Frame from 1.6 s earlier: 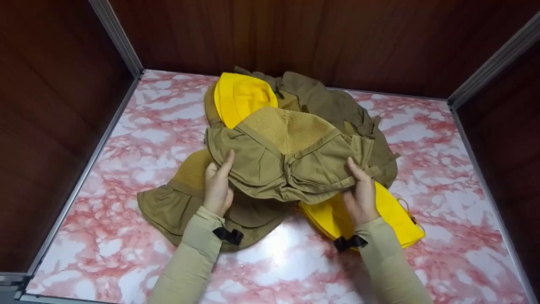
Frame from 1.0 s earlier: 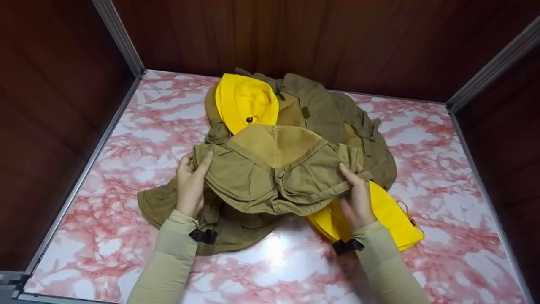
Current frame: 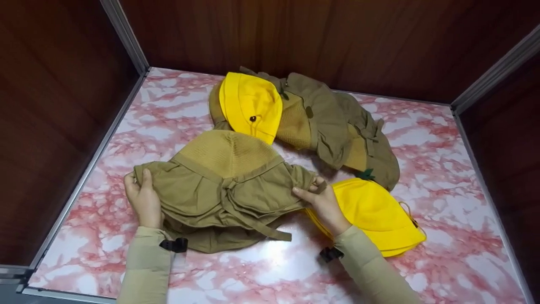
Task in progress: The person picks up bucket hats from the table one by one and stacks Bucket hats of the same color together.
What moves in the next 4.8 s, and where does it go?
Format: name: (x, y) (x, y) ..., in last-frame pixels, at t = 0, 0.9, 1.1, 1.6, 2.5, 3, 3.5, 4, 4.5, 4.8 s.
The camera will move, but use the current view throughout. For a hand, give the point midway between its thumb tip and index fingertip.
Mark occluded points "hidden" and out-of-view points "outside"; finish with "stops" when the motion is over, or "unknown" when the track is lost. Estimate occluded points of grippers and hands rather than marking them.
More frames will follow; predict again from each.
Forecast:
khaki bucket hat with mesh crown and long ties: (226, 178) (225, 189) (222, 186) (217, 178) stops
yellow bucket hat with drawstring: (251, 106) (251, 106) (251, 106) (251, 106) (251, 106) (248, 110) (251, 118) (270, 123) (282, 130) (292, 129)
left hand: (150, 167) (222, 179) (259, 190) (254, 181) (254, 181) unknown
right hand: (300, 182) (299, 187) (305, 185) (316, 170) (280, 135) (271, 135) (284, 132) (308, 137) (322, 145) (333, 149)

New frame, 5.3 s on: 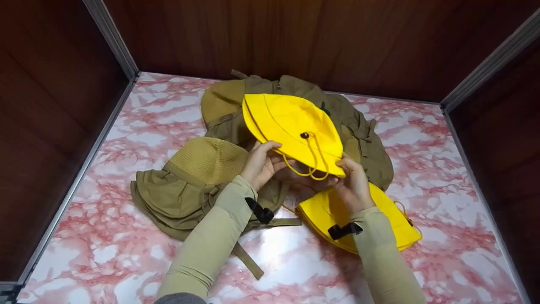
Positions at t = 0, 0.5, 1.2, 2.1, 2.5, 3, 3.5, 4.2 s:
yellow bucket hat with drawstring: (294, 131) (304, 124) (318, 130) (322, 149) (325, 154) (332, 159) (335, 165) (361, 193)
left hand: (282, 138) (298, 141) (313, 151) (285, 145) (288, 151) (287, 147) (285, 147) (312, 176)
right hand: (340, 152) (351, 144) (351, 146) (360, 157) (367, 159) (382, 163) (390, 167) (413, 191)

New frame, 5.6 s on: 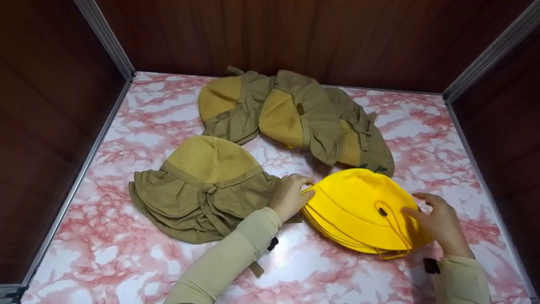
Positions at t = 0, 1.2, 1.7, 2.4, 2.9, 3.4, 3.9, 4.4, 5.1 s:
yellow bucket hat with drawstring: (365, 210) (358, 222) stops
khaki bucket hat with mesh crown and brown label: (302, 115) (302, 115) (302, 115) (302, 115) (302, 115) (298, 119) (304, 126) (309, 131) (305, 132)
left hand: (320, 183) (333, 202) unknown
right hand: (409, 197) (361, 201) (375, 191) (367, 132) (342, 135) (333, 142) (334, 150) (332, 158) (311, 162)

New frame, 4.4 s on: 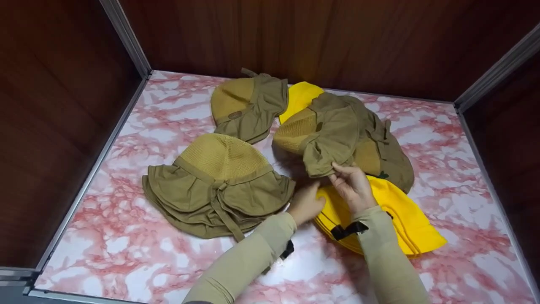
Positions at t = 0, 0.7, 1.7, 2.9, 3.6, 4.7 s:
khaki bucket hat with mesh crown and brown label: (321, 133) (316, 133) (316, 138) (317, 134) (313, 131) (304, 135)
left hand: (329, 185) (323, 155) (316, 156) (312, 157) (308, 153) (286, 155)
right hand: (342, 160) (321, 164) (337, 143) (346, 148) (335, 153) (344, 151)

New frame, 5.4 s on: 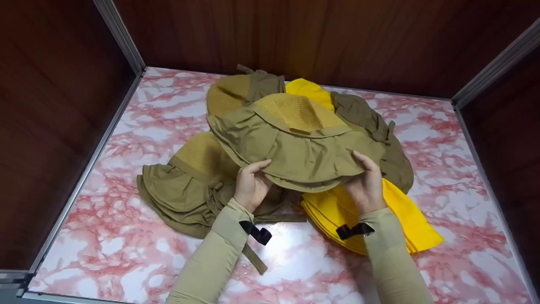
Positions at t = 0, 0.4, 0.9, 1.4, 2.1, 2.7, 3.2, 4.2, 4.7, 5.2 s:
khaki bucket hat with mesh crown and brown label: (297, 139) (291, 138) (286, 142) (252, 159) (218, 172) (215, 176) (217, 172) stops
left hand: (275, 157) (267, 156) (220, 133) (175, 140) (138, 153) (142, 160) (146, 154) (160, 142) (213, 142) (278, 160)
right hand: (354, 145) (354, 142) (352, 139) (325, 149) (288, 171) (285, 175) (286, 170) (364, 147) (357, 156) (359, 155)

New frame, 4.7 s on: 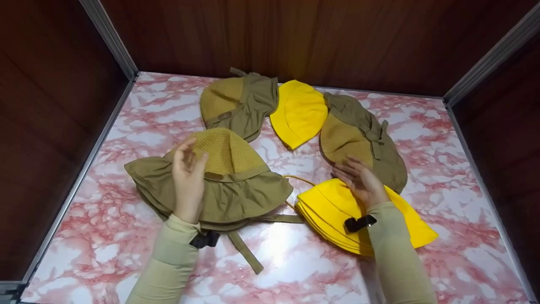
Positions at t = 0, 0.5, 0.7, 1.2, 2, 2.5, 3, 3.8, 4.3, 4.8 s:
khaki bucket hat with mesh crown and bow: (364, 140) (364, 140) (365, 142) (365, 140) (344, 148) (336, 154) (324, 138) (328, 150) (333, 155) (334, 143)
left hand: (205, 146) (272, 162) (296, 171) (312, 171) (320, 152) (322, 149) (307, 143) (297, 150) (298, 152) (301, 143)
right hand: (351, 156) (353, 155) (354, 152) (356, 142) (334, 155) (325, 167) (346, 167) (365, 154) (361, 158) (358, 153)

